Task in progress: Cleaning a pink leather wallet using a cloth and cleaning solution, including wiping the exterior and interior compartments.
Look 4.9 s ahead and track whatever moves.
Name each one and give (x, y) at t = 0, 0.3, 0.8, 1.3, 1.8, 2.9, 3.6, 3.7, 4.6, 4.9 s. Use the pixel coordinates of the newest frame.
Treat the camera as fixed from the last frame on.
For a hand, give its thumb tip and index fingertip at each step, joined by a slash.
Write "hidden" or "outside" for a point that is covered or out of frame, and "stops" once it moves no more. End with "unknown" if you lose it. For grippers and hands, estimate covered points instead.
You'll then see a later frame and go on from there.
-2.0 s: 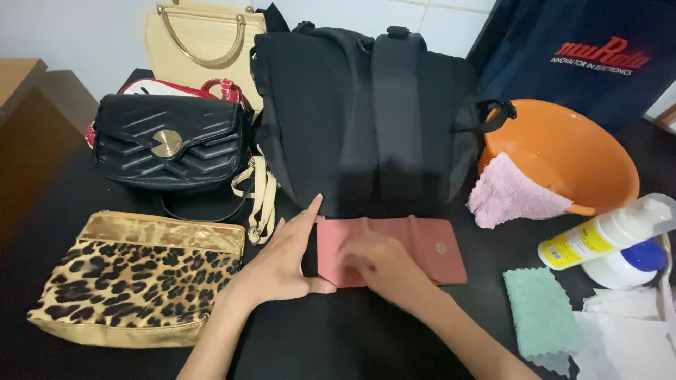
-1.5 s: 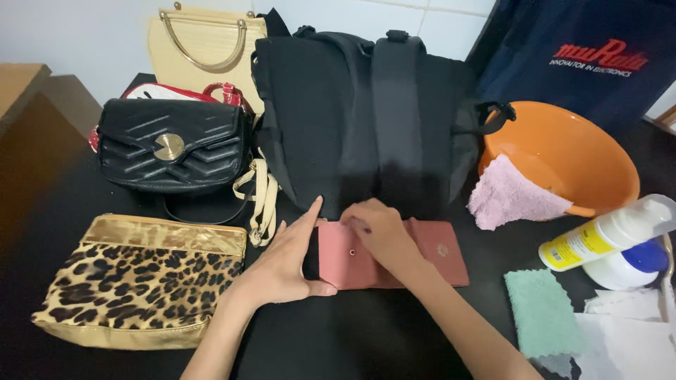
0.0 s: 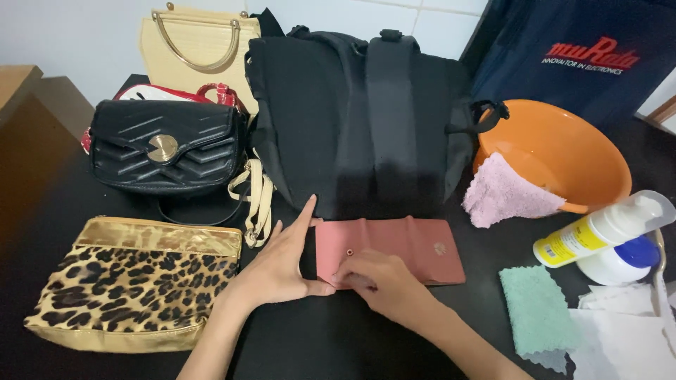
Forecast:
small pale purple wiping cloth: (356, 282) (337, 230) (327, 224) (336, 251) (335, 280) (331, 249) (332, 244) (328, 231) (331, 271) (332, 231)
right hand: (346, 277)/(340, 282) (339, 233)/(334, 229) (326, 221)/(318, 213) (330, 250)/(320, 235) (346, 281)/(343, 286) (332, 248)/(334, 244) (332, 238)/(336, 237) (326, 228)/(334, 225) (343, 271)/(340, 267) (326, 227)/(337, 231)

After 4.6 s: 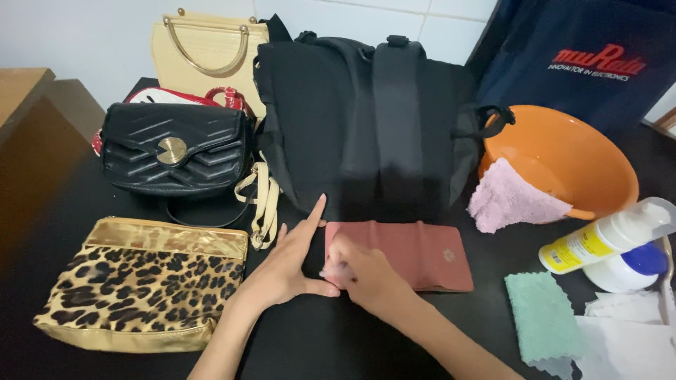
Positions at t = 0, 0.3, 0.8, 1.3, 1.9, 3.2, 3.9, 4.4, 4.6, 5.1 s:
pink leather wallet: (397, 256) (398, 256) (397, 267) (409, 289) (398, 256) (400, 264) stops
small pale purple wiping cloth: (337, 273) (338, 233) (340, 241) (355, 292) (347, 249) (344, 230) (353, 259) (363, 278) (367, 307) (343, 243)
left hand: (339, 296)/(322, 196) (340, 297)/(321, 197) (345, 319)/(334, 206) (342, 316)/(334, 202) (344, 302)/(326, 197) (343, 313)/(327, 203) (344, 308)/(324, 197) (344, 307)/(325, 196) (346, 307)/(325, 197) (345, 316)/(322, 200)
right hand: (349, 274)/(346, 270) (332, 229)/(344, 233) (340, 243)/(342, 239) (365, 300)/(362, 296) (353, 245)/(350, 247) (351, 233)/(344, 227) (353, 256)/(363, 260) (363, 280)/(369, 284) (362, 311)/(382, 311) (350, 247)/(349, 242)

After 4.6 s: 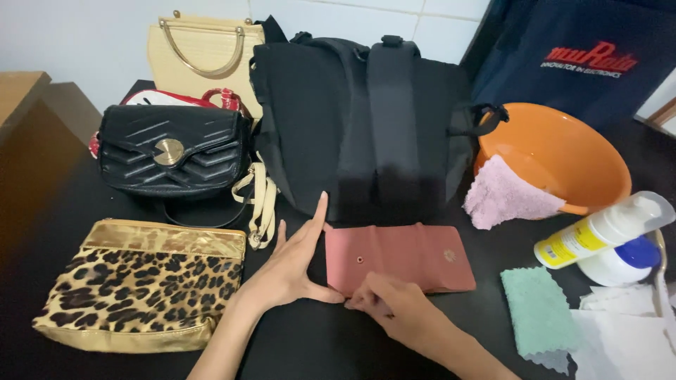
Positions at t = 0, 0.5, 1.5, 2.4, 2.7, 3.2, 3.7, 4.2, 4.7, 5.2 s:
small pale purple wiping cloth: (365, 302) (341, 240) (346, 265) (339, 262) (341, 269) (346, 288) (365, 277) (392, 300) (396, 309) (405, 296)
left hand: (345, 302)/(323, 194) (344, 311)/(320, 197) (344, 310)/(313, 193) (343, 308)/(317, 193) (333, 263)/(310, 197) (334, 270)/(317, 197) (338, 273)/(324, 203) (343, 269)/(342, 224) (340, 271)/(343, 234) (339, 271)/(342, 237)
right hand: (361, 306)/(380, 306) (348, 244)/(347, 238) (338, 273)/(342, 267) (341, 261)/(341, 263) (356, 273)/(351, 276) (353, 293)/(354, 295) (362, 297)/(359, 309) (375, 318)/(359, 302) (388, 325)/(381, 328) (390, 312)/(388, 322)

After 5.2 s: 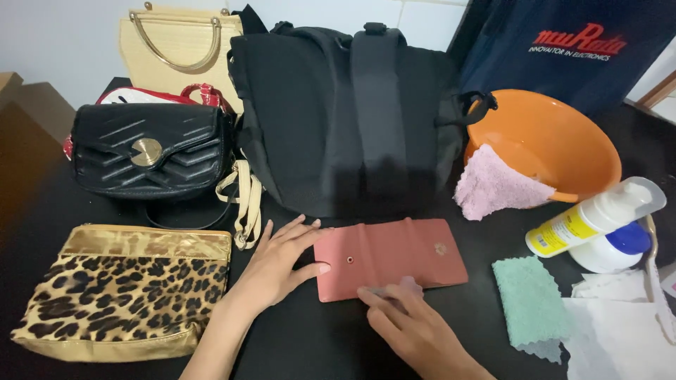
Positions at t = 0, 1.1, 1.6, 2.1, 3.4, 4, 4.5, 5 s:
pink leather wallet: (390, 258) (390, 259) (390, 258) (385, 259) (371, 254) (365, 257) stops
small pale purple wiping cloth: (394, 290) (449, 290) (462, 292) (459, 295) (475, 294) (464, 269) (449, 221) (464, 281)
left hand: (328, 267)/(330, 233) (327, 268)/(331, 234) (328, 267)/(331, 234) (323, 265)/(331, 232) (432, 312)/(440, 275) (434, 321)/(436, 281) (434, 324)/(435, 283) (436, 335)/(435, 280)
right hand: (380, 307)/(378, 318) (428, 308)/(426, 312) (454, 296)/(453, 312) (458, 304)/(442, 281) (456, 289)/(474, 297) (450, 263)/(472, 266) (434, 216)/(454, 216) (450, 273)/(477, 276)

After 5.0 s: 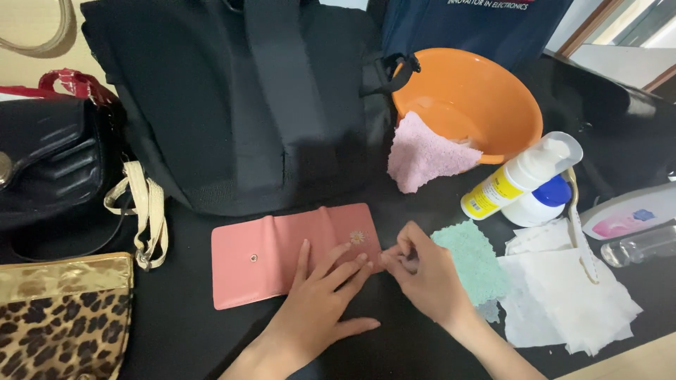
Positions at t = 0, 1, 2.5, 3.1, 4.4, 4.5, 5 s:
pink leather wallet: (296, 254) (314, 300) (339, 256) stops
small pale purple wiping cloth: (402, 262) (423, 275) (332, 327) (337, 324) (354, 304) (357, 300) (363, 291)
left hand: (379, 323)/(375, 265) (369, 363)/(376, 360) (296, 309)/(311, 282) (296, 308)/(314, 281) (293, 310)/(328, 278) stops
right hand: (388, 256)/(414, 256) (408, 275)/(431, 274) (314, 327)/(309, 319) (327, 331)/(317, 313) (341, 319)/(332, 303) (346, 309)/(337, 296) (357, 306)/(350, 286)

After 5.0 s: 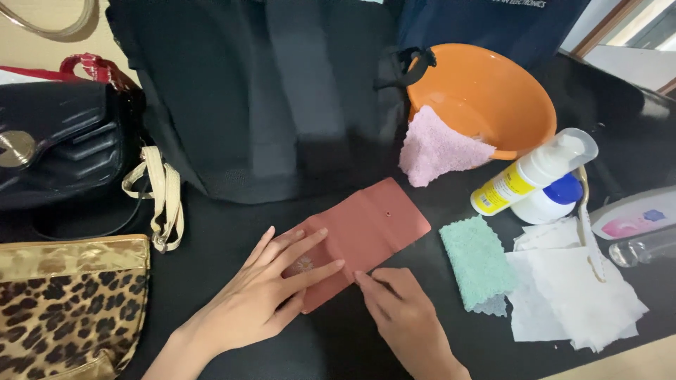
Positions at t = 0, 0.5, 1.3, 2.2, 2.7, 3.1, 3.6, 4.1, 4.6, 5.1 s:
pink leather wallet: (352, 244) (352, 244) (352, 244) (309, 235) (309, 236) (309, 237) (307, 235) (304, 235) (285, 241) (282, 238)
small pale purple wiping cloth: (373, 280) (387, 272) (379, 281) (361, 264) (367, 262) hidden hidden hidden (396, 268) (377, 207)
left hand: (304, 290)/(343, 263) (304, 290)/(343, 264) (304, 290)/(343, 260) (318, 282)/(330, 250) (318, 281)/(335, 254) (318, 282)/(333, 257) (317, 282)/(331, 252) (316, 282)/(329, 254) (323, 275)/(292, 273) (321, 268)/(326, 248)
right hand: (366, 294)/(360, 274) (378, 273)/(378, 276) (368, 292)/(366, 275) (350, 265)/(340, 258) (356, 268)/(349, 255) (379, 262)/(368, 254) (392, 254)/(385, 270) (384, 270)/(366, 263) (382, 265)/(371, 262) (356, 209)/(355, 208)

